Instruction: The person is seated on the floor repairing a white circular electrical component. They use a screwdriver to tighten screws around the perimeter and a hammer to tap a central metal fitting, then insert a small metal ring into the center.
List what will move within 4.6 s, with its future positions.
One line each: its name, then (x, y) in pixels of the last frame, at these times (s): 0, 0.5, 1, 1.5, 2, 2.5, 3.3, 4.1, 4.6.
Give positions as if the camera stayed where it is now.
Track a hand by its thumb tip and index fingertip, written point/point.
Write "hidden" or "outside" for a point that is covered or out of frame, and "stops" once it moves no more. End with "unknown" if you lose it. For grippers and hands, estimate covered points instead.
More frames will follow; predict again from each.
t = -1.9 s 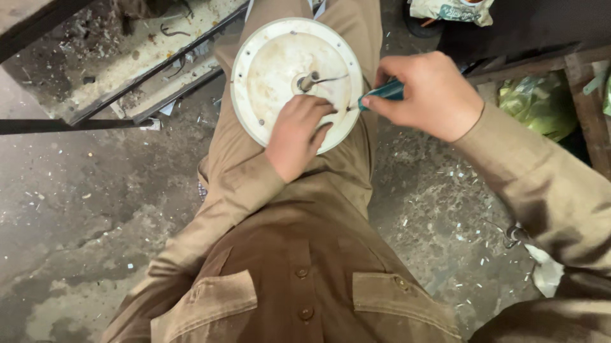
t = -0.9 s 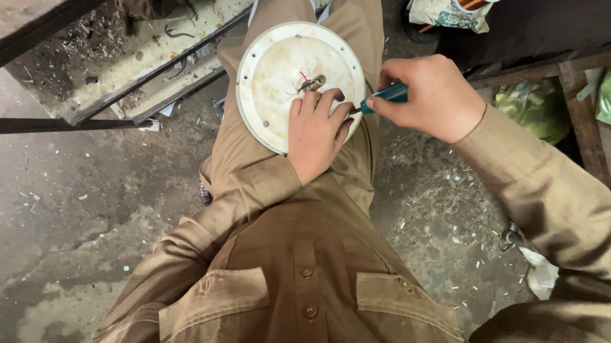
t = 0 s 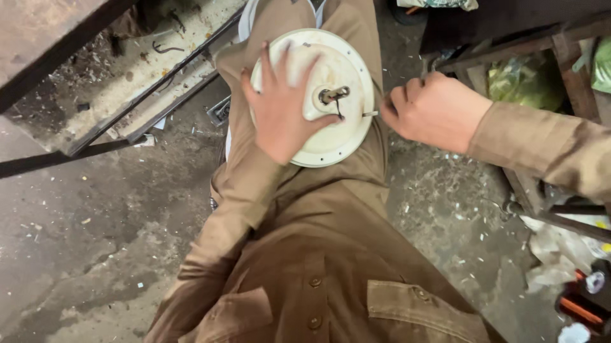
white round fan motor housing: (311, 98) (307, 83) (312, 81) (315, 94) (329, 101) (330, 117) (322, 111) (321, 111) (314, 110)
teal-handled screwdriver: (393, 111) (389, 100) (400, 98) (415, 104) (404, 23) (409, 79) (430, 77) (399, 62) (392, 73)
left hand: (337, 123)/(315, 58) (342, 101)/(329, 56) (342, 99)/(331, 53) (342, 97)/(345, 77) (345, 115)/(329, 90) (341, 120)/(338, 96) (344, 116)/(310, 93) (335, 119)/(337, 98) (332, 116)/(326, 100)
right hand: (413, 115)/(399, 97) (398, 108)/(405, 95) (379, 104)/(408, 104) (409, 114)/(428, 107) (383, 37)/(390, 31) (387, 89)/(390, 94) (426, 67)/(455, 49) (382, 61)/(405, 41) (401, 87)/(406, 66)

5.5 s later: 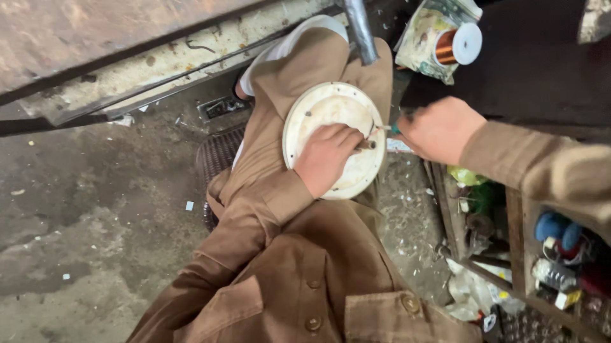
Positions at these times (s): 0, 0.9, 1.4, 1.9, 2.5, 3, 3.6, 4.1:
white round fan motor housing: (335, 140) (345, 152) (353, 159) (355, 157) (357, 159) (347, 132) (355, 156) (350, 151)
teal-handled screwdriver: (399, 128) (423, 140) (413, 150) (425, 147) (431, 160) (395, 168) (493, 145) (440, 105)
left hand: (357, 153)/(363, 139) (362, 165)/(366, 149) (362, 169)/(363, 155) (359, 174)/(369, 157) (369, 172)/(372, 151) (350, 144)/(355, 124) (364, 180)/(374, 151) (367, 171)/(349, 149)
right hand: (405, 141)/(416, 129) (414, 131)/(426, 119) (426, 143)/(395, 149) (459, 131)/(411, 134) (470, 150)/(428, 135) (377, 157)/(383, 151) (577, 155)/(508, 127) (512, 86)/(449, 86)

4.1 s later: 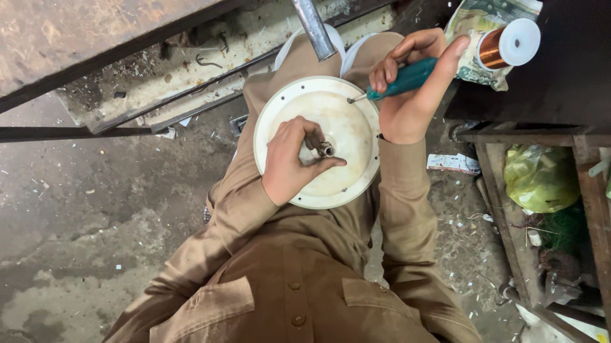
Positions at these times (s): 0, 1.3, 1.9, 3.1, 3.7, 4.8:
teal-handled screwdriver: (396, 81) (378, 94) (391, 101) (391, 99) (379, 91) (410, 77)
left hand: (340, 163)/(317, 139) (335, 157)/(333, 145) (335, 159)/(333, 149) (316, 137)/(313, 125) (347, 112)/(355, 102) (328, 162)/(350, 141)
right hand: (470, 47)/(406, 60) (386, 86)/(369, 108) (439, 92)/(403, 95) (435, 71)/(399, 81) (390, 82)/(367, 102) (465, 64)/(435, 47)

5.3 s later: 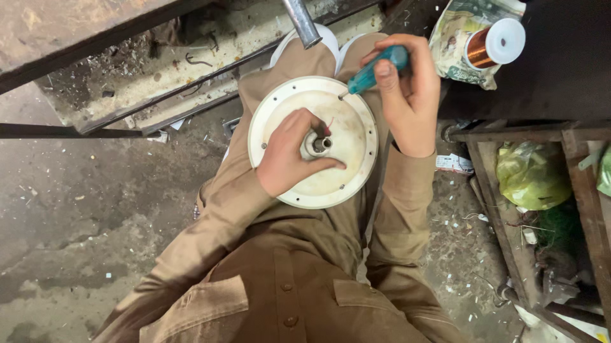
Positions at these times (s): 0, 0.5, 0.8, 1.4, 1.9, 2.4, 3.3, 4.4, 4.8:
white round fan motor housing: (313, 142) (314, 143) (312, 141) (315, 134) (320, 116) (325, 136) (300, 145) (306, 149) (312, 138)
teal-handled screwdriver: (372, 73) (373, 73) (380, 79) (369, 81) (375, 79) (450, 116) (371, 184) (360, 188) (352, 203)
left hand: (339, 166)/(320, 137) (329, 160)/(318, 137) (329, 162)/(333, 142) (329, 158)/(331, 137) (325, 151)/(332, 131) (327, 160)/(333, 142) (322, 146)/(306, 125) (322, 150)/(314, 137) (320, 159)/(322, 142)
right hand: (380, 64)/(382, 52) (388, 67)/(383, 51) (392, 63)/(403, 59) (384, 52)/(358, 91) (404, 55)/(365, 82) (556, 112)/(473, 109) (430, 173)/(381, 179) (359, 181)/(349, 187) (356, 203)/(340, 198)

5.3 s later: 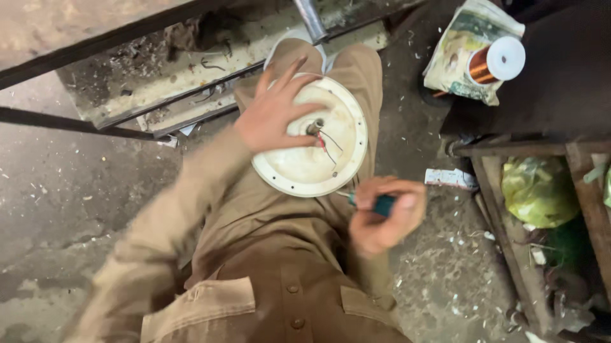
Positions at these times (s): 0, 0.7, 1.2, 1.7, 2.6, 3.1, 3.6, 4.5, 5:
white round fan motor housing: (308, 135) (297, 143) (303, 142) (300, 132) (297, 152) (297, 152) (297, 152) (307, 136) (302, 129)
teal-handled screwdriver: (372, 202) (384, 197) (387, 192) (324, 179) (293, 209) (296, 224) (300, 205) (321, 201) (345, 189)
left hand: (318, 141)/(329, 101) (296, 147)/(299, 117) (316, 151)/(300, 137) (316, 141)/(312, 123) (260, 112)/(276, 94) unknown
right hand: (408, 197)/(385, 192) (452, 196)/(402, 193) (454, 192)/(403, 194) (362, 167)/(328, 179) (280, 225)/(288, 220) (282, 238)/(290, 231) (289, 214)/(292, 216) (348, 197)/(319, 183) (392, 183)/(351, 179)

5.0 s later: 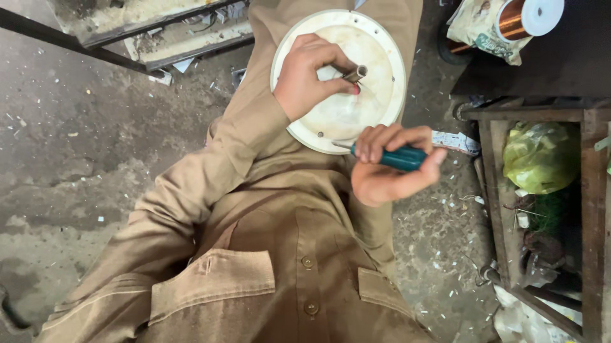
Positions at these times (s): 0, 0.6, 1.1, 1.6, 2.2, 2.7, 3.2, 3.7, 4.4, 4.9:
white round fan motor housing: (338, 82) (322, 81) (317, 90) (324, 90) (351, 96) (329, 89) (331, 105) (331, 95) (339, 108) (347, 124)
teal-handled screwdriver: (387, 154) outside outside hidden hidden hidden hidden hidden hidden hidden
metal-handled hammer: outside outside outside outside (454, 165) (416, 133) (411, 84) (489, 48) (356, 68) (367, 72)
left hand: (355, 92)/(344, 69) (381, 91)/(359, 75) (374, 95)/(369, 74) (381, 82)/(360, 89) (399, 54)/(383, 83) (398, 86)/(375, 94) (387, 152)/(368, 133) (371, 147)/(375, 139) (389, 153)/(398, 147) (393, 152)/(399, 143)
right hand: (450, 153)/(398, 144) outside outside outside (414, 202)/(440, 185) (415, 168)/(430, 147) (422, 123)/(433, 93) (485, 102)/(498, 66) (387, 98)/(380, 64) (400, 86)/(395, 59)

